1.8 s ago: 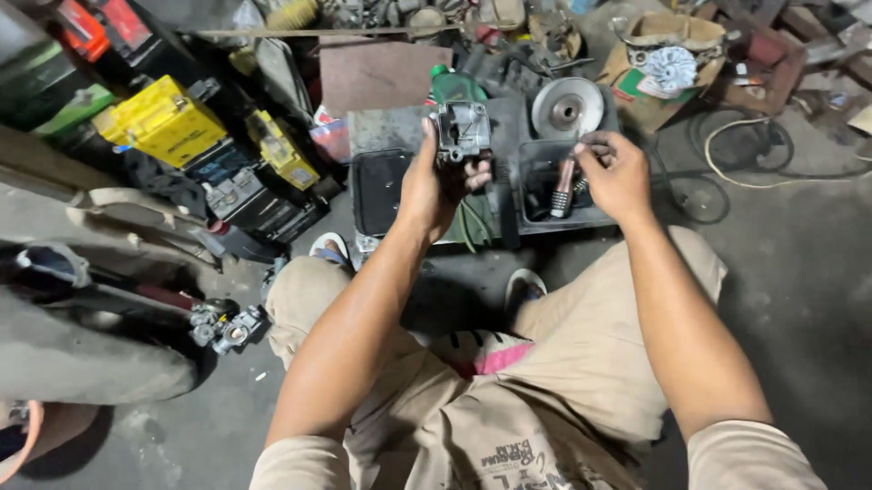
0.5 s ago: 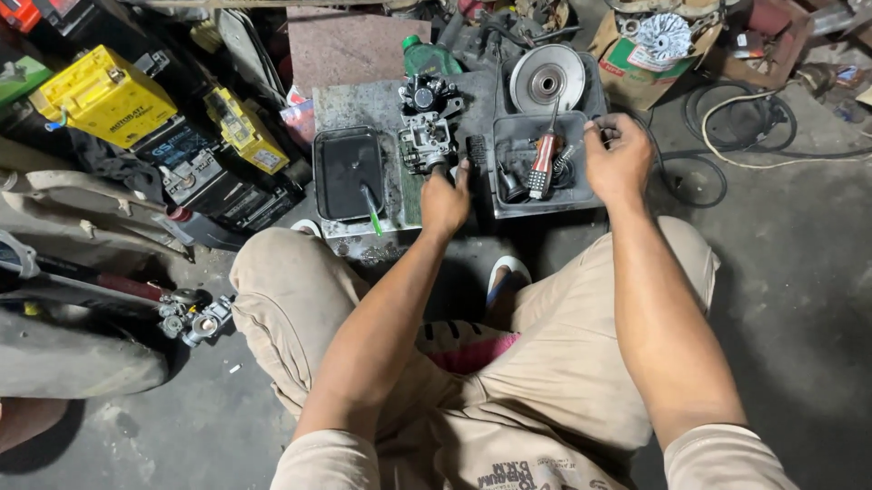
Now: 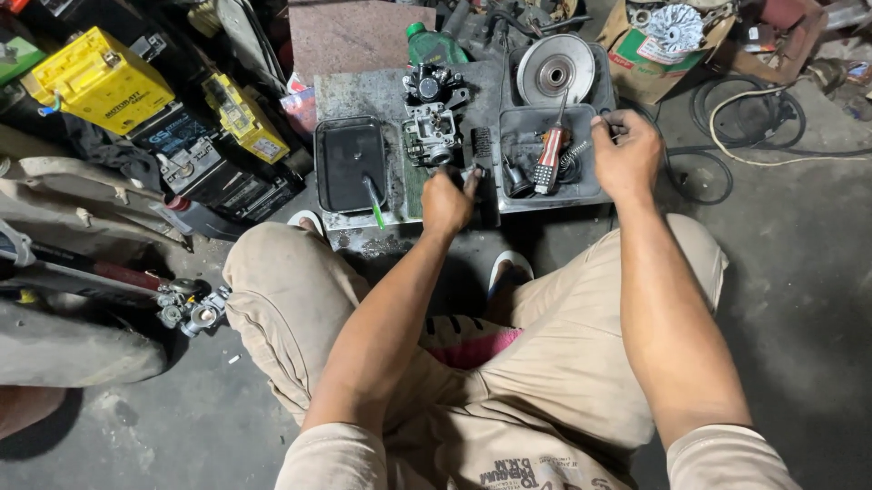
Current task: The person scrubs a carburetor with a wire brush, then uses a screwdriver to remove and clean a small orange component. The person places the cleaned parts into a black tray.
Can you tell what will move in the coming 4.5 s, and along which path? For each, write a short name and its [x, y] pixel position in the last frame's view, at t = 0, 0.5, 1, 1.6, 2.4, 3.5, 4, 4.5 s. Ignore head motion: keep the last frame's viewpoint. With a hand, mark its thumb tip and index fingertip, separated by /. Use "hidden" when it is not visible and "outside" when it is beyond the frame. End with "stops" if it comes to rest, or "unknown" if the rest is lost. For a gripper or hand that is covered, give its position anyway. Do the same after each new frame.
metal carburetor body: [432, 136] [432, 136] [432, 136] [432, 136] [432, 136] [432, 130] [445, 133] [442, 92]
orange carburetor float: hidden hidden hidden hidden [534, 136] [514, 145] stops
small brass needle screw: hidden hidden hidden hidden hidden hidden [517, 114] [482, 87]
left hand: [477, 175]/[459, 181] [482, 182]/[456, 176] [463, 132]/[443, 129] [464, 117]/[447, 116] [407, 66]/[396, 74] [435, 151]/[390, 91] [446, 174]/[417, 107] [448, 141]/[416, 60]
right hand: [595, 125]/[600, 123] [593, 125]/[600, 119] [547, 139]/[559, 129] [550, 136]/[574, 132] [535, 150]/[549, 131] [539, 150]/[545, 144] [531, 121]/[530, 109] [497, 85]/[496, 72]

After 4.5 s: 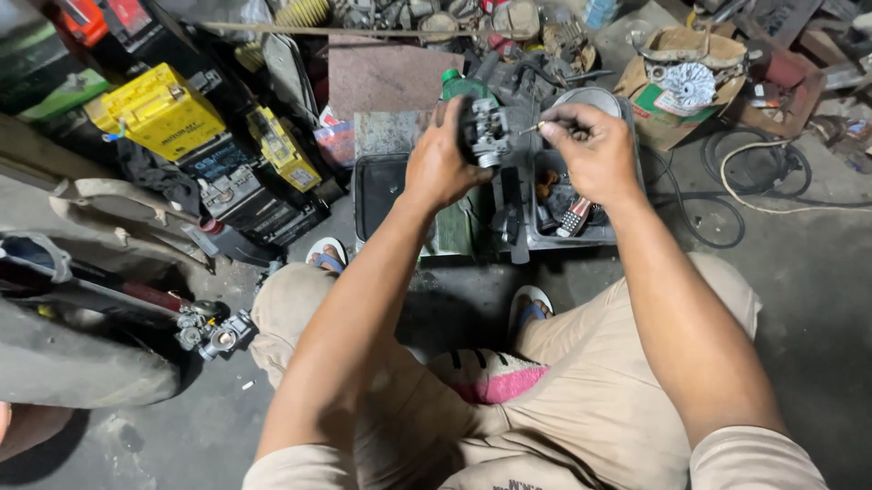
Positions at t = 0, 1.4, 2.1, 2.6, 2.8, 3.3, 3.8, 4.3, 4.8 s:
left hand: [489, 177]/[465, 102] [489, 171]/[484, 83] [484, 168]/[490, 86] [485, 173]/[492, 91] [486, 178]/[495, 94] [485, 186]/[500, 96] [487, 185]/[499, 91] [488, 186]/[494, 94] [473, 173]/[505, 93]
right hand: [544, 128]/[543, 117] [536, 119]/[526, 111] [538, 103]/[555, 126] [536, 127]/[543, 124] [533, 109]/[576, 158] [523, 124]/[543, 135] [526, 118]/[560, 157] [521, 127]/[540, 139] [527, 124]/[555, 159]

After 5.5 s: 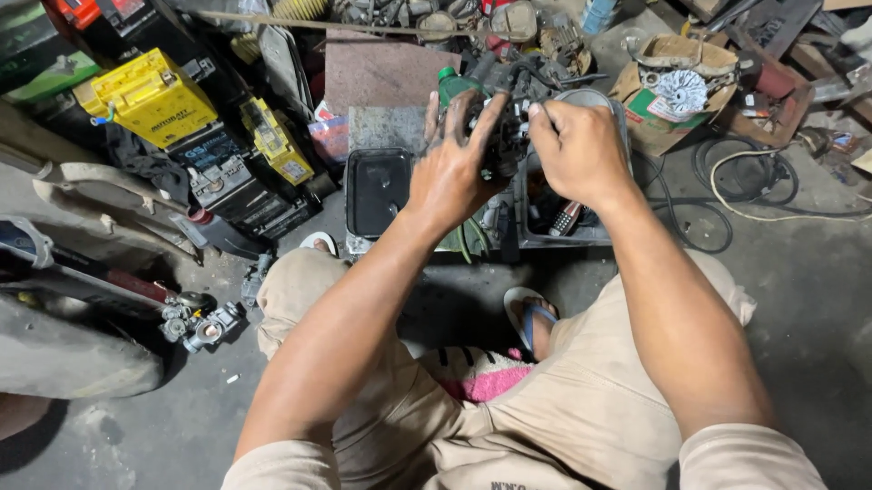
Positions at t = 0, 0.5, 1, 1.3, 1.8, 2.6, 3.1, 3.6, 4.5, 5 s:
metal carburetor body: [505, 135] [512, 135] [495, 133] [483, 142] [479, 163] hidden hidden hidden [490, 181] [490, 181]
orange carburetor float: hidden hidden hidden [546, 179] [556, 164] [553, 148] [536, 143] [516, 143] [523, 127] [517, 108]
left hand: [494, 176]/[502, 96] [511, 180]/[486, 91] [518, 166]/[458, 104] [498, 178]/[448, 124] [483, 193]/[439, 136] [514, 146]/[504, 119] [518, 143]/[520, 136] [503, 127]/[511, 124] [506, 122]/[506, 113] [513, 99]/[495, 90]
right hand: [538, 112]/[556, 142] [571, 157]/[560, 149] [563, 194]/[561, 175] [546, 199]/[555, 174] [565, 183]/[562, 144] [568, 171]/[559, 127] [543, 171]/[545, 125] [552, 193]/[546, 178] [555, 199]/[555, 194] [549, 147]/[548, 133]

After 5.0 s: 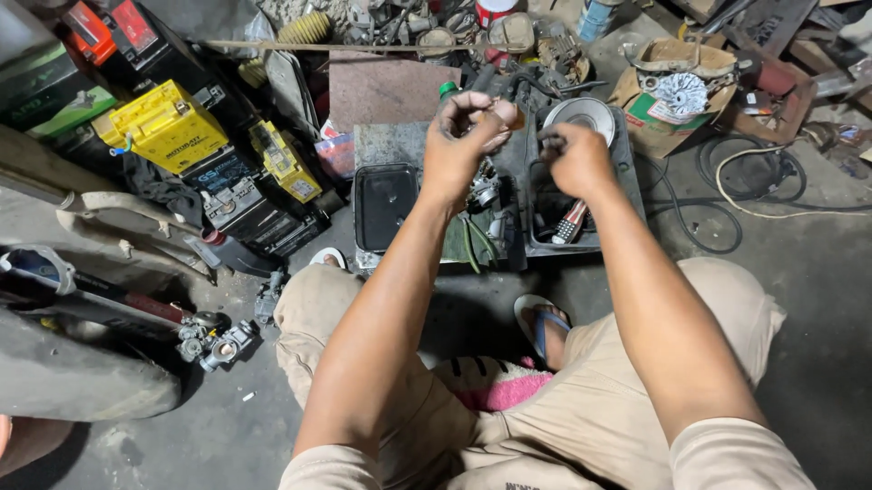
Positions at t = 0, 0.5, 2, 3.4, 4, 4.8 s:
left hand: [505, 109]/[488, 101] [520, 141]/[506, 95] [517, 141]/[490, 79] [517, 145]/[489, 79] [521, 145]/[495, 81] [521, 146]/[495, 85]
right hand: [545, 153]/[543, 140] [551, 118]/[555, 97] [541, 124]/[542, 102] stops

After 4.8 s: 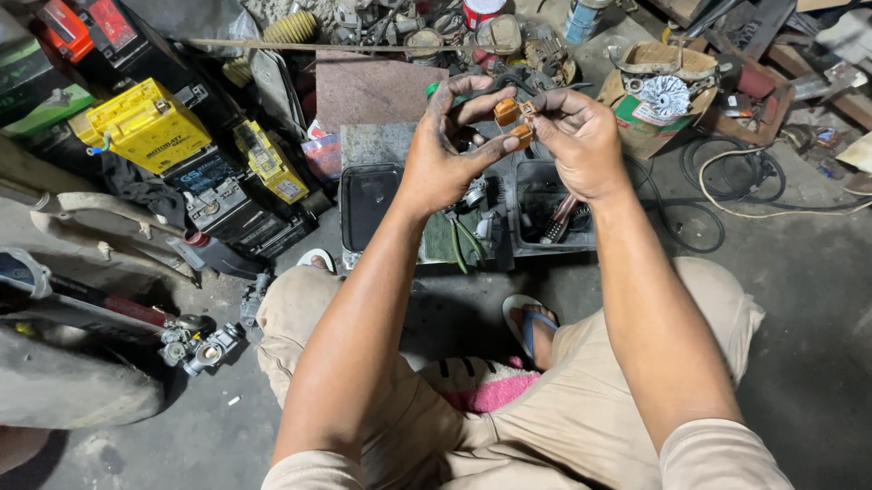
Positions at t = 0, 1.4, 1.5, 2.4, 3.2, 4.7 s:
left hand: [511, 147]/[485, 86] [514, 150]/[506, 111] [512, 147]/[509, 110] [506, 150]/[489, 101] [509, 152]/[486, 97] [523, 158]/[501, 96]
right hand: [535, 126]/[534, 107] [530, 127]/[528, 111] [532, 127]/[529, 110] [545, 130]/[544, 123] [553, 176]/[556, 193] [586, 194]/[597, 191]

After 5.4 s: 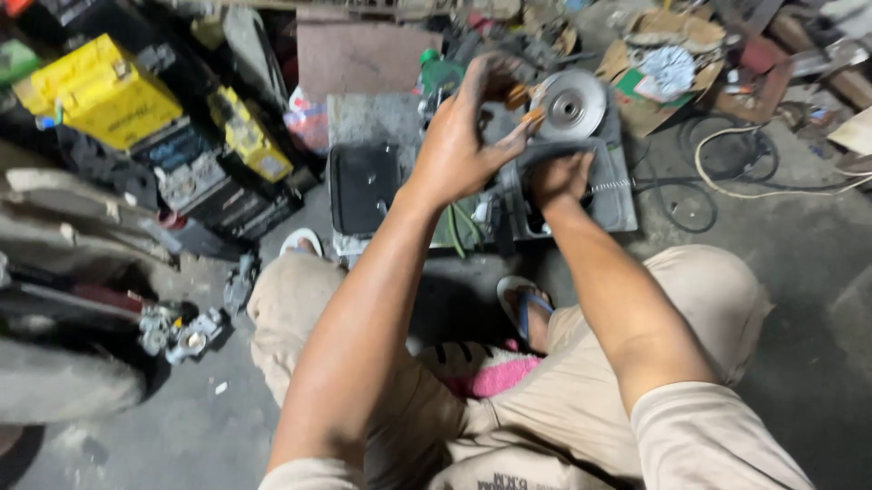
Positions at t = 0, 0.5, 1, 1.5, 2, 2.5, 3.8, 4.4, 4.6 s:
orange carburetor float: [525, 106] [530, 94] [511, 97] [464, 142] [441, 141] [449, 152] [450, 148] [458, 150] [463, 150]
left hand: [528, 132]/[509, 61] [530, 123]/[511, 53] [516, 123]/[493, 54] [476, 147]/[454, 101] [453, 152]/[420, 120] [457, 164]/[427, 131] [461, 160]/[431, 135] [468, 164]/[446, 132] [472, 166]/[458, 134]
right hand: [568, 164]/[580, 154] [558, 158]/[562, 162] [559, 106]/[563, 84] [531, 126]/[530, 117] [501, 147]/[500, 145] [491, 158]/[491, 158] [541, 184]/[533, 170] [532, 153]/[536, 158] [507, 137]/[506, 144]

